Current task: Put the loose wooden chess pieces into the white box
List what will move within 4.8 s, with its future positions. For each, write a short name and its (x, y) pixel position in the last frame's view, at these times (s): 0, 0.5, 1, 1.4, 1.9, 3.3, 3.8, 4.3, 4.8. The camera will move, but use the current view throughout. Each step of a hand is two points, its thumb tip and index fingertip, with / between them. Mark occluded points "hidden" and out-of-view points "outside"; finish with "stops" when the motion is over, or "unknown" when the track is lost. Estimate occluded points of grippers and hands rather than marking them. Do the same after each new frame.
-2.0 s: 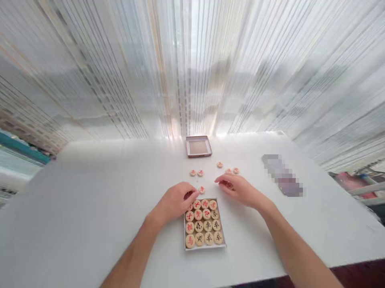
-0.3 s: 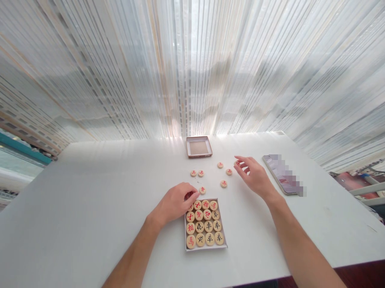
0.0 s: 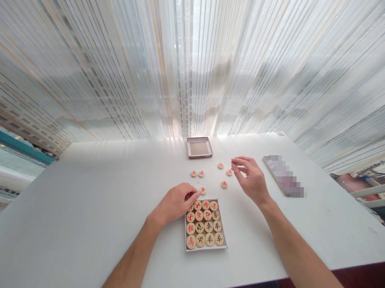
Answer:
round wooden chess piece with red character: (234, 165) (219, 171) (217, 173) (214, 177) (208, 185) (203, 193) (204, 215) (203, 231) (206, 225)
left hand: (198, 193)/(198, 199) (199, 193)/(199, 198) (199, 193)/(199, 198) (199, 191)/(200, 198) (202, 189)/(201, 182) (198, 188)/(200, 194) (199, 191)/(196, 198) stops
right hand: (234, 166)/(231, 160) (222, 177)/(218, 167) (220, 179)/(218, 172) (217, 183)/(214, 174) (212, 190)/(206, 179) (208, 198)/(203, 195) (211, 218)/(204, 219) (210, 232)/(204, 232) (211, 225)/(208, 226)

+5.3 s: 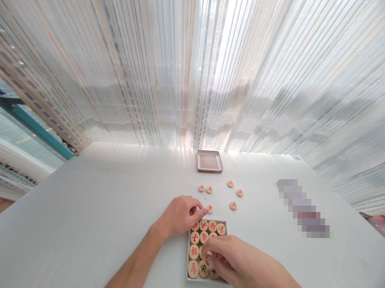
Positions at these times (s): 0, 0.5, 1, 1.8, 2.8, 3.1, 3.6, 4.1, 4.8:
round wooden chess piece with red character: (233, 206) (233, 206) (233, 206) (233, 206) (233, 206) (233, 203) (229, 203) (227, 204) (221, 196)
left hand: (208, 209)/(203, 215) (208, 210)/(203, 215) (207, 210)/(203, 215) (207, 210)/(203, 215) (203, 206)/(202, 215) (203, 206)/(202, 214) (204, 205)/(202, 213) (204, 205)/(202, 213) (203, 201)/(198, 213)
right hand: (217, 259)/(219, 267) (215, 259)/(220, 261) (222, 258)/(213, 263) (208, 256)/(212, 262) (235, 201)/(233, 197) (232, 209)/(231, 204) (228, 207)/(224, 204) (227, 207)/(225, 203) (223, 200)/(220, 193)

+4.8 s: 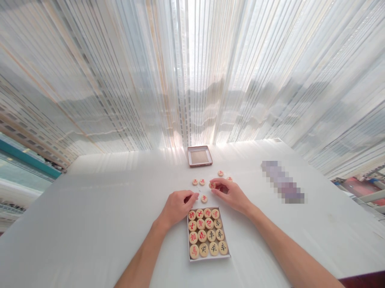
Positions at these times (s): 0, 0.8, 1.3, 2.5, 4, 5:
round wooden chess piece with red character: (212, 186) (213, 184) (213, 184) (227, 217) (226, 219) (223, 220)
left hand: (196, 194)/(194, 205) (195, 187)/(196, 181) (195, 190)/(198, 184) stops
right hand: (214, 189)/(211, 184) (214, 189)/(212, 182) (215, 188)/(212, 182) (228, 223)/(227, 217) (229, 224)/(224, 220) (225, 227)/(226, 222)

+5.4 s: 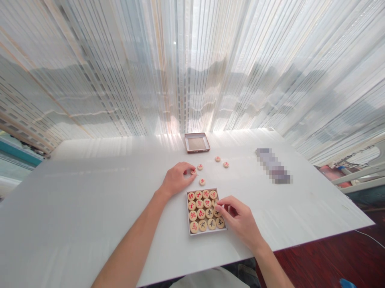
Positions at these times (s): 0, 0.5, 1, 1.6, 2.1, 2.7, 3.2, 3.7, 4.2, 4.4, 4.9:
round wooden chess piece with red character: (226, 164) (226, 164) (226, 164) (226, 164) (226, 164) (227, 167) (214, 170) (208, 173) (207, 177) stops
left hand: (194, 175)/(196, 171) (194, 174)/(195, 171) (194, 174)/(196, 171) (194, 174)/(195, 170) (194, 174)/(195, 170) (194, 175)/(196, 170) (194, 175)/(196, 170) (197, 172)/(198, 169) (205, 181)/(207, 175) stops
right hand: (219, 206)/(218, 207) (218, 203)/(217, 205) (218, 208)/(215, 208) (219, 205)/(217, 204) (225, 168)/(228, 160) (226, 168)/(226, 165) (215, 174)/(213, 168) (211, 178)/(207, 171) (208, 182)/(207, 175) stops

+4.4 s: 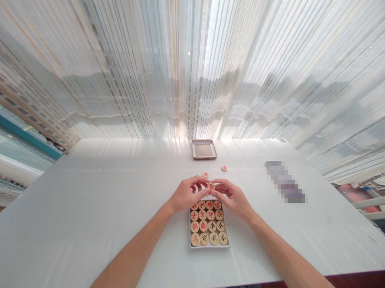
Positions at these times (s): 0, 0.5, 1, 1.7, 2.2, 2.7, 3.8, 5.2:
round wooden chess piece with red character: (211, 186) (211, 186) (214, 191) (217, 194) (222, 234) (205, 240) stops
round wooden chess piece with red character: (206, 191) (206, 191) (206, 191) (206, 191) (206, 191) (206, 191) (206, 191) (211, 182)
left hand: (210, 190)/(211, 183) (211, 191)/(211, 184) (211, 192)/(211, 192) (208, 194)/(209, 195) (207, 195)/(208, 196) (207, 195)/(208, 196) (193, 175)/(195, 172) (207, 186)/(206, 182)
right hand: (214, 192)/(211, 184) (213, 192)/(211, 183) (213, 195)/(212, 188) (220, 196)/(215, 193) (225, 238)/(220, 234) (211, 240)/(210, 241) (223, 169)/(220, 164) (213, 186)/(211, 181)

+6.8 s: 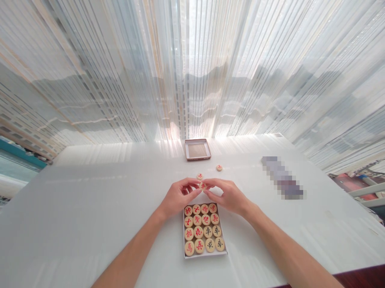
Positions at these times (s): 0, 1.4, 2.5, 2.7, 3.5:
round wooden chess piece with red character: (203, 186) (213, 176) (223, 227) (220, 225) (211, 243)
left hand: (201, 190)/(201, 184) (196, 189)/(198, 189) (198, 189)/(198, 196) stops
right hand: (207, 191)/(201, 183) (217, 177)/(211, 174) (223, 233)/(220, 224) (224, 231)/(218, 224) (213, 241)/(213, 245)

